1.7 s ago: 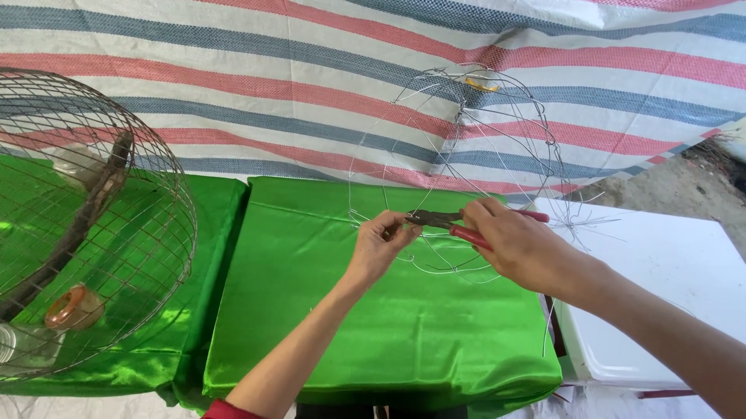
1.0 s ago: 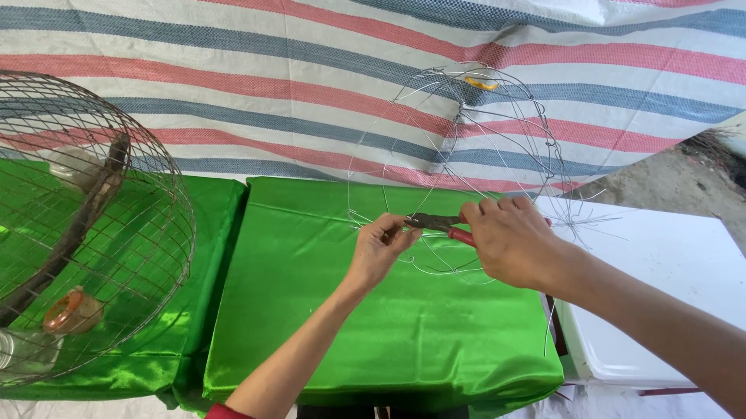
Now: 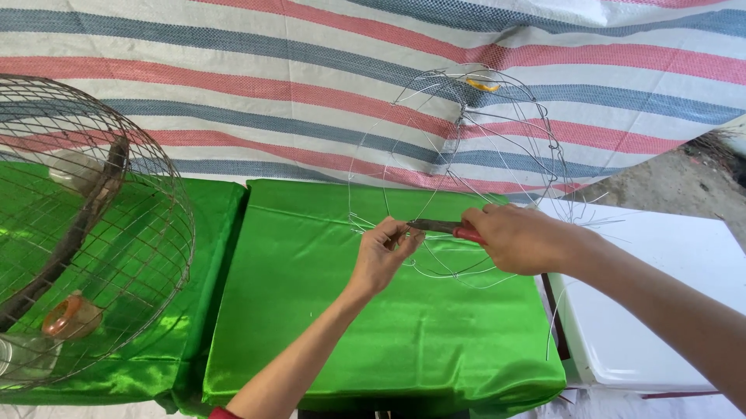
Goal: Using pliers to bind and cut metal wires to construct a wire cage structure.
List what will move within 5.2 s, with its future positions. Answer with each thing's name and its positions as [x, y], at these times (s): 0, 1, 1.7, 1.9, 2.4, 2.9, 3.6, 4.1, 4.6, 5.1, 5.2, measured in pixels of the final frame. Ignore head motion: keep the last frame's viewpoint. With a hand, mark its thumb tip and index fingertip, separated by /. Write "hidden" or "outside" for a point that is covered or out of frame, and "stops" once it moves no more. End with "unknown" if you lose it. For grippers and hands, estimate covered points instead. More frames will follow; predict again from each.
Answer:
red-handled pliers: [464, 230] [464, 234] [467, 228] [474, 219] [495, 229] [496, 233] [499, 241] [513, 215] [500, 225] [494, 217] [492, 217]
left hand: [420, 238]/[418, 237] [421, 241]/[421, 239] [418, 246]/[428, 241] [407, 217]/[426, 212] [429, 222]/[433, 218] [435, 240]/[433, 233] [434, 243]/[433, 235] [447, 224]/[447, 217] [445, 231]/[446, 223] stops
right hand: [488, 245]/[471, 225] [492, 246]/[473, 225] [495, 242]/[475, 219] [498, 233]/[480, 211] [516, 247]/[498, 227] [521, 249]/[495, 220] [538, 262]/[501, 234] [539, 232]/[511, 198] [524, 239]/[523, 233] [511, 237]/[509, 224] [508, 236]/[503, 222]

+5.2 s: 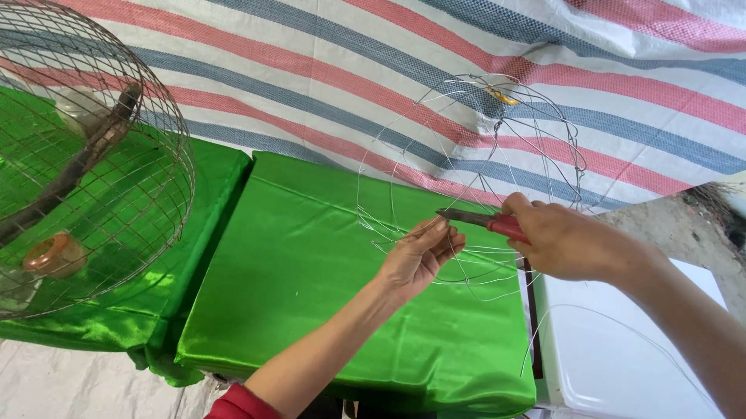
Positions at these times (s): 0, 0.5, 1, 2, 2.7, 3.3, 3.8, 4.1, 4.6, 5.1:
red-handled pliers: [495, 223] [490, 221] [488, 221] [485, 220] [482, 223] [484, 224] [480, 222] [481, 224] stops
left hand: [444, 229]/[446, 222] [441, 229]/[444, 223] [442, 231]/[442, 226] [440, 231]/[439, 228] [434, 231]/[435, 226] [435, 233]/[440, 228] [431, 232]/[438, 230] [431, 233]/[439, 234] [430, 236]/[436, 237] [431, 239]/[436, 240]
right hand: [509, 245]/[506, 231] [508, 238]/[511, 239] [518, 240]/[503, 227] [521, 248]/[503, 231] [520, 238]/[498, 224] [522, 240]/[498, 227] [520, 232]/[496, 221] [521, 237]/[495, 223] [518, 238]/[494, 226] [522, 235]/[491, 220]

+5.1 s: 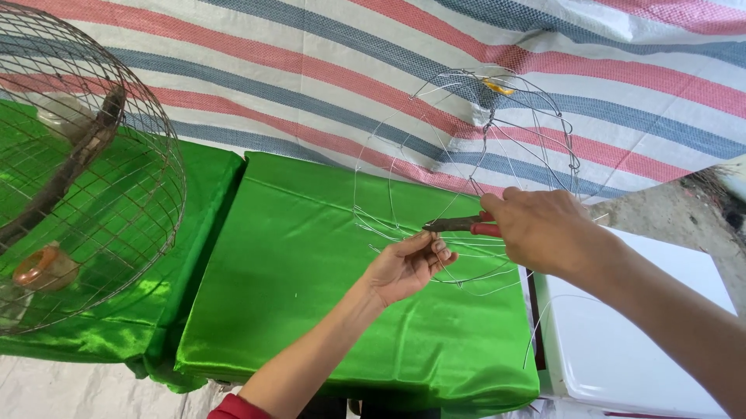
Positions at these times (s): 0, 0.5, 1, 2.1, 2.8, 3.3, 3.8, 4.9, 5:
red-handled pliers: [480, 225] [478, 226] [479, 229] [503, 240] [497, 242] [489, 234] [600, 242] [605, 347] [610, 350]
unfinished silver wire cage frame: [470, 180] [468, 181] [467, 181] [467, 178] [472, 180] [471, 179] [480, 182] [509, 194] [511, 198]
left hand: [429, 236]/[435, 237] [428, 236]/[434, 237] [428, 239]/[434, 240] [429, 240]/[435, 234] [428, 245]/[431, 238] [425, 238]/[431, 233] [398, 245]/[403, 233] [412, 244]/[412, 245] [413, 246]/[413, 248]
right hand: [523, 231]/[491, 216] [516, 227]/[486, 216] [517, 229]/[486, 220] [536, 249]/[512, 248] [536, 262]/[510, 233] [528, 255]/[503, 226] [612, 260]/[588, 220] [595, 349]/[608, 345] [600, 335]/[619, 329]

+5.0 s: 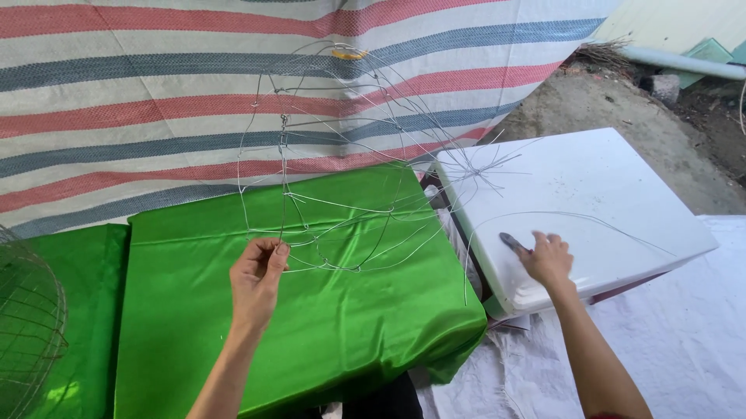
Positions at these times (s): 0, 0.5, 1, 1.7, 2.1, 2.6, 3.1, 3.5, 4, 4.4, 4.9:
unfinished silver wire cage frame: [358, 162] [331, 160] [280, 143] [168, 203] [146, 202] [180, 169] [171, 171] [195, 160] [182, 155] [267, 164] [298, 172]
left hand: [283, 246]/[286, 249] [278, 250]/[280, 253] [209, 267]/[213, 270] [259, 301]/[264, 291] [178, 326]/[161, 317] [180, 310]/[190, 302] [172, 314]/[177, 317] [122, 311]/[104, 306] [95, 279]/[87, 253] [137, 262]/[131, 230] [135, 277]/[127, 243]
right hand: [518, 246]/[534, 233] [467, 173]/[472, 180] [470, 149]/[470, 141] [128, 93]/[113, 35] [99, 143]/[111, 35] [232, 156]/[207, 149] [308, 195]/[315, 168] [319, 198]/[313, 196] [336, 186]/[329, 186] [416, 182]/[404, 190] [403, 196]/[400, 202]

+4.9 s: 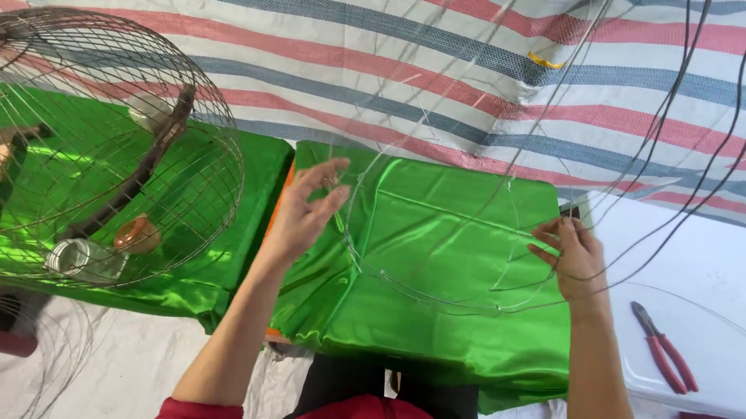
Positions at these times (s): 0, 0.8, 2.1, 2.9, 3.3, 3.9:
unfinished silver wire cage frame: [513, 157] [483, 160] [491, 181] [496, 189] stops
green satin cloth: [425, 270] [409, 258] [412, 258] [405, 264] [414, 266] [416, 269]
left hand: [347, 191]/[345, 161] [284, 263]/[268, 234] [301, 268]/[280, 242] [302, 270]/[280, 243] [310, 280]/[286, 249] [295, 300]/[269, 262]
right hand: [566, 219]/[558, 224] [547, 244]/[539, 249] [538, 249]/[536, 245] [546, 286]/[565, 262] [514, 307]/[541, 290] [518, 316]/[544, 290]

